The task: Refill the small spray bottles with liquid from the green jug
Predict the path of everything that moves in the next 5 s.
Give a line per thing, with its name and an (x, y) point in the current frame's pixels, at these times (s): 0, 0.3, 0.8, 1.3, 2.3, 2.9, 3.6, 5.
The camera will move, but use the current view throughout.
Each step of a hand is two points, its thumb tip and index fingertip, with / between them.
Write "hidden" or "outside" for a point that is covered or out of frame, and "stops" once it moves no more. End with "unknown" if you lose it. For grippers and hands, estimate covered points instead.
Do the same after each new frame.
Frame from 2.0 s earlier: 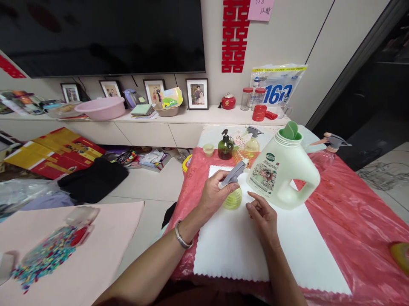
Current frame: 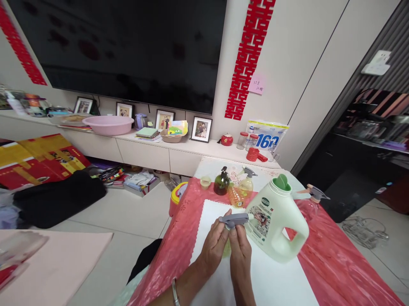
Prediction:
left hand: (229, 226)/(233, 214) (224, 225)/(228, 213) (231, 229)/(228, 222) (230, 228)/(228, 223) (227, 224)/(228, 224) (232, 232)/(232, 221) (227, 228)/(226, 222) (221, 223)/(224, 225)
right hand: (232, 228)/(227, 220) (229, 230)/(227, 224) (228, 233)/(229, 224) (233, 232)/(230, 221) (225, 232)/(227, 224) (224, 233)/(229, 222) (231, 229)/(225, 219) (227, 229)/(227, 221)

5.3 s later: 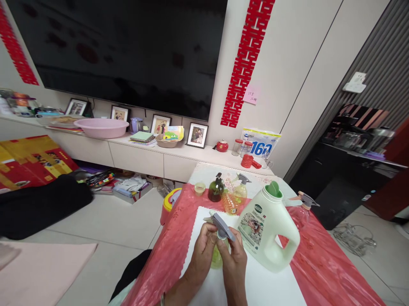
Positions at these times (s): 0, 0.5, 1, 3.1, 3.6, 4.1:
round yellow spray bottle: (217, 254) (217, 248) (218, 250) hidden (308, 232) (312, 235)
grey trigger spray head: (222, 226) (223, 225) (222, 223) hidden (321, 216) (323, 218)
left hand: (215, 230)/(217, 232) (216, 249)/(214, 230) (224, 257)/(213, 233) (223, 278)/(232, 266) (222, 278)/(232, 267) (222, 281)/(233, 269)
right hand: (221, 238)/(221, 228) (221, 240)/(220, 230) (212, 255)/(225, 233) unknown

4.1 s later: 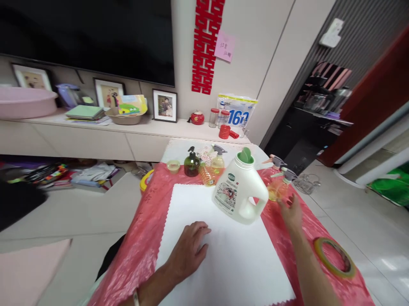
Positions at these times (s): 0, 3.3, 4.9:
clear yellowish spray bottle: (206, 174) (196, 229) (187, 246)
grey trigger spray head: hidden (203, 199) (196, 233)
left hand: (200, 245)/(210, 233) (200, 247)/(191, 217) (212, 255)/(206, 223)
right hand: (277, 194)/(290, 192) (273, 217)/(276, 219) (180, 232)/(188, 235)

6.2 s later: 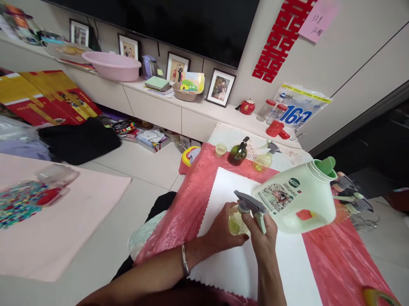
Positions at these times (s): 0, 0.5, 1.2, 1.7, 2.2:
grey trigger spray head: (251, 204) (243, 196) (301, 158) (227, 177) (225, 179)
right hand: (245, 212)/(244, 202) (242, 206)/(237, 195) (282, 170)/(289, 164) (228, 176)/(228, 182) (269, 195)/(275, 186)

